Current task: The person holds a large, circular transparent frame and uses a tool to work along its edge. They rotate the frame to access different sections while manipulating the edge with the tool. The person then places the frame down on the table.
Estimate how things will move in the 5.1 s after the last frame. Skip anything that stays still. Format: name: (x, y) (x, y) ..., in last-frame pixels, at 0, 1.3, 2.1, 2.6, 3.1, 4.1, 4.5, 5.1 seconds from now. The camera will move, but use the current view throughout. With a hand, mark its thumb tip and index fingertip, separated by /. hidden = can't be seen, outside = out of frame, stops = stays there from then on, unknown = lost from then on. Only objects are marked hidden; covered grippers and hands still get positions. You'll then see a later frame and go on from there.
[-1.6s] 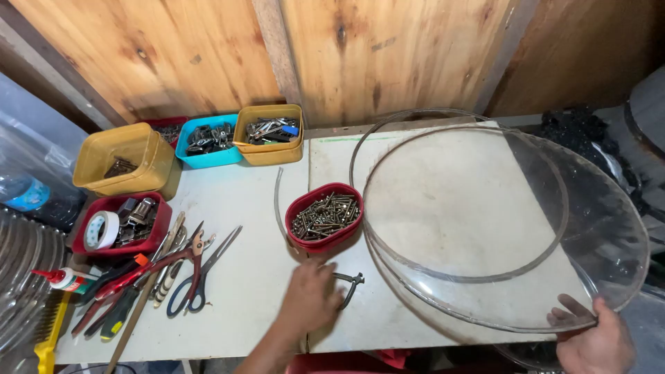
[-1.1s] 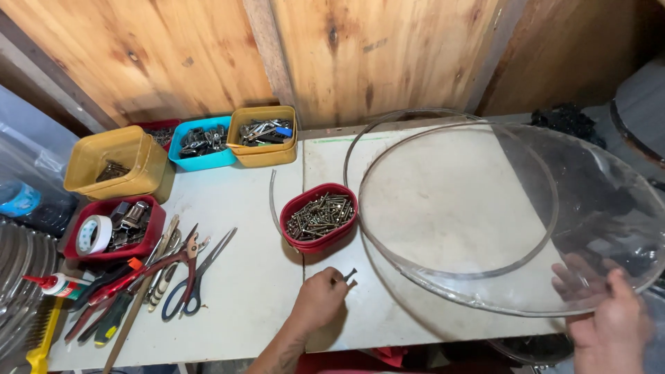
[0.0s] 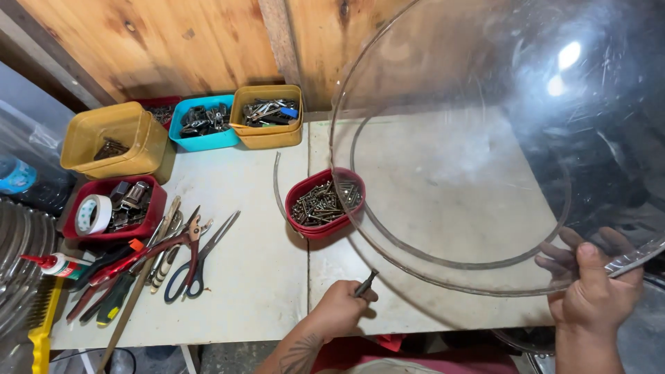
large round transparent frame: (519, 130) (522, 126) (524, 127) (531, 129) (540, 149) (533, 134) stops
small dark end-cutting pincers: (365, 285) (373, 264) (378, 269) (378, 262) (369, 263) (374, 266) (369, 269) (378, 265)
left hand: (364, 299)/(377, 301) (373, 278)/(378, 287) (378, 289)/(378, 295) (370, 276)/(376, 289) (364, 280)/(365, 286) (370, 282)/(370, 289) (374, 282)/(378, 287) (377, 280)/(379, 291)
right hand: (587, 245)/(603, 235) (581, 251)/(603, 240) (580, 256)/(600, 245) (576, 264)/(596, 254) (643, 232)/(649, 226) (643, 255)/(655, 249) (629, 255)/(645, 250) (631, 261)/(649, 256)

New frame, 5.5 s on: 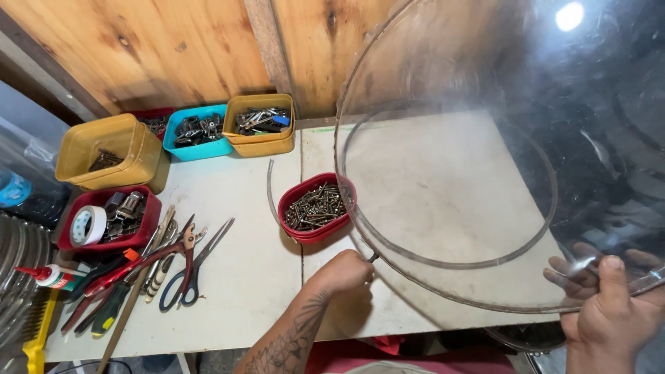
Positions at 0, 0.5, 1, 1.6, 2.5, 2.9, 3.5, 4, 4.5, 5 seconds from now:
large round transparent frame: (523, 132) (530, 136) (522, 152) (517, 146) (517, 158) (516, 159) (517, 149) (521, 142) (523, 160) (521, 152)
small dark end-cutting pincers: (371, 259) (371, 260) (351, 263) (368, 268) (361, 269) (357, 264) (369, 273) (372, 265) (364, 274) (372, 276)
left hand: (367, 273)/(368, 283) (364, 274)/(367, 284) (361, 272)/(358, 282) (366, 284)/(370, 294) (362, 283)/(368, 289) (360, 277)/(360, 286) (365, 289)/(370, 299) (370, 279)/(369, 287) (359, 289)/(367, 292) (370, 291)/(368, 301)
right hand: (612, 260)/(634, 259) (616, 263)/(637, 261) (596, 254)/(612, 252) (598, 260)/(615, 257) (588, 260)/(602, 261) (589, 263)/(605, 261) (593, 263)/(609, 262) (595, 269)/(614, 270) (589, 268)/(606, 268) (590, 271)/(605, 274)

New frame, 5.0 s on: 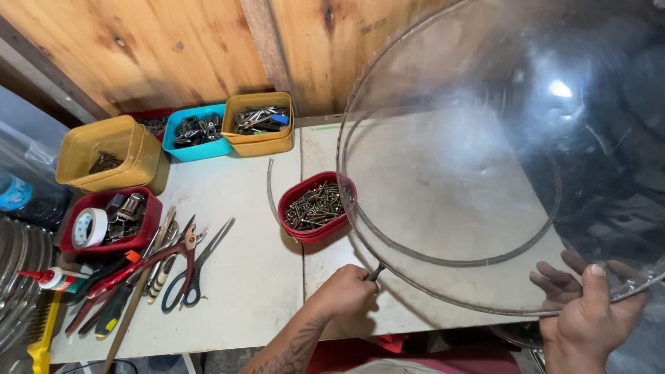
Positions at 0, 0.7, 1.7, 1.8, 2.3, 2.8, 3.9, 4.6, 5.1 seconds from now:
large round transparent frame: (523, 148) (524, 146) (514, 140) stops
small dark end-cutting pincers: (373, 274) (369, 275) (360, 265) (362, 263) (358, 266) (361, 273) (362, 273) (368, 267) (363, 274)
left hand: (371, 290)/(369, 300) (366, 291)/(374, 297) (363, 277)/(365, 285) (361, 276)/(366, 285) (354, 284)/(362, 288) (370, 282)/(367, 293) (358, 295)/(365, 293) (365, 283)/(367, 293) (361, 291)/(368, 294)
right hand: (593, 268)/(610, 271) (588, 269)/(606, 270) (592, 243)/(620, 253) (593, 245)/(619, 253) (590, 247)/(617, 254) (592, 249)/(619, 254) (591, 248)/(617, 254) (596, 255)/(625, 258) (591, 247)/(618, 256)

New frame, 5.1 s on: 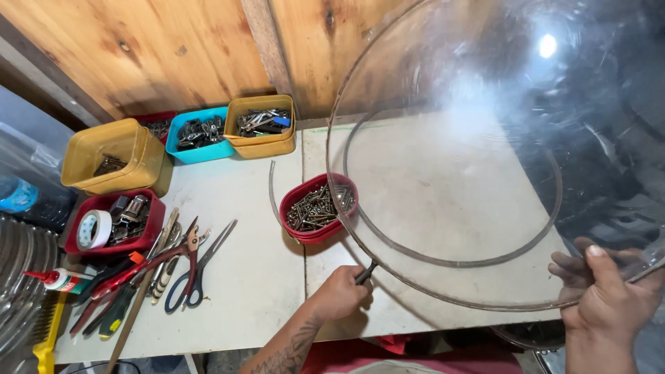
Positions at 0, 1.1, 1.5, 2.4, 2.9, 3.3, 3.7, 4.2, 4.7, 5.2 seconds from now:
large round transparent frame: (516, 140) (516, 137) (518, 133) (484, 128) (489, 128) (488, 124) (498, 130) (498, 141) (502, 125) (507, 129)
small dark end-cutting pincers: (365, 274) (370, 275) (374, 269) (343, 261) (353, 264) (357, 258) (354, 262) (361, 268) (366, 263) (358, 265)
left hand: (363, 291)/(370, 294) (374, 294)/(376, 298) (365, 286)/(369, 294) (339, 276)/(347, 282) (361, 275)/(362, 283) (356, 275)/(347, 282) (352, 277)/(355, 282) (372, 276)/(372, 288) (364, 278)/(366, 290) (356, 280)/(361, 284)
right hand: (593, 247)/(621, 256) (592, 253)/(617, 257) (590, 256)/(609, 262) (568, 218)/(575, 225) (570, 223)/(578, 224) (572, 229)/(581, 233) (573, 229)/(589, 234) (571, 231)/(583, 236) (577, 240)/(581, 248) (572, 234)/(584, 244)

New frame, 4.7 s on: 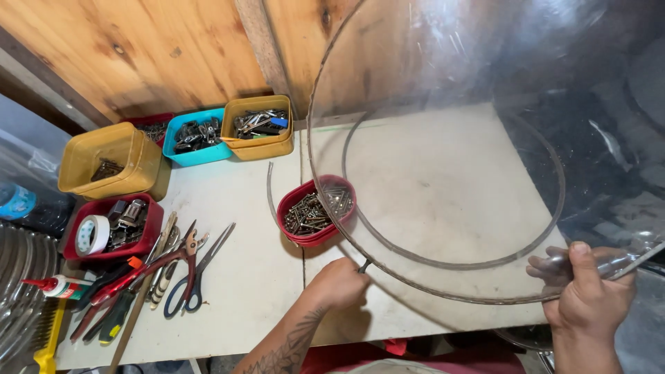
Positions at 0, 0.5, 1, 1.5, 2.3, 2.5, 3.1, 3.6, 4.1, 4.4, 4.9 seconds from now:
large round transparent frame: (501, 125) (506, 128) (507, 141) (514, 128) (512, 132) (514, 128) (494, 151) (500, 134) (506, 126) (498, 150) (503, 143)
small dark end-cutting pincers: (364, 267) (356, 269) (361, 276) (363, 273) (367, 274) (368, 273) (349, 268) (357, 271) (358, 266) (354, 270) (361, 273)
left hand: (362, 283)/(364, 295) (354, 284)/(359, 289) (369, 286)/(370, 299) (358, 286)/(362, 294) (366, 288)/(373, 296) (361, 287)/(367, 294) (347, 282)/(356, 286) (358, 283)/(363, 291) (352, 280)/(352, 285) (352, 286)/(363, 286) (364, 286)/(369, 294)
right hand: (579, 243)/(583, 251) (574, 236)/(586, 246) (572, 241)/(581, 248) (578, 249)/(577, 258) (573, 249)/(569, 254) (573, 250)/(571, 261) (559, 226)/(569, 231) (556, 230)/(585, 235) (558, 237)/(569, 246) (555, 237)/(582, 238) (557, 239)/(581, 237)

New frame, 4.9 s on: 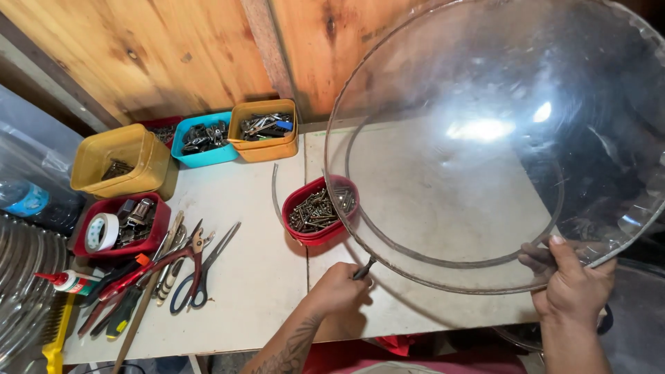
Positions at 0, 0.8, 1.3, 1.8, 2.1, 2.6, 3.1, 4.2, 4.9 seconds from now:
large round transparent frame: (502, 143) (508, 120) (508, 124) (510, 124) (512, 125) (482, 162) (494, 151) (499, 155) (507, 142)
small dark end-cutting pincers: (364, 270) (366, 268) (363, 277) (371, 273) (367, 275) (347, 268) (359, 269) (361, 277) (363, 273)
left hand: (367, 282)/(372, 290) (358, 282)/(363, 287) (359, 293)/(371, 290) (368, 289)/(377, 293) (363, 288)/(369, 293) (351, 279)/(357, 285) (358, 284)/(364, 289) (370, 286)/(370, 295) (360, 285)/(362, 294)
right hand: (556, 236)/(579, 234) (557, 242)/(569, 248) (558, 242)/(561, 246) (556, 248)/(562, 252) (553, 250)/(565, 248) (557, 223)/(569, 228) (567, 232)/(588, 239) (567, 239)/(586, 244) (569, 248)/(582, 254)

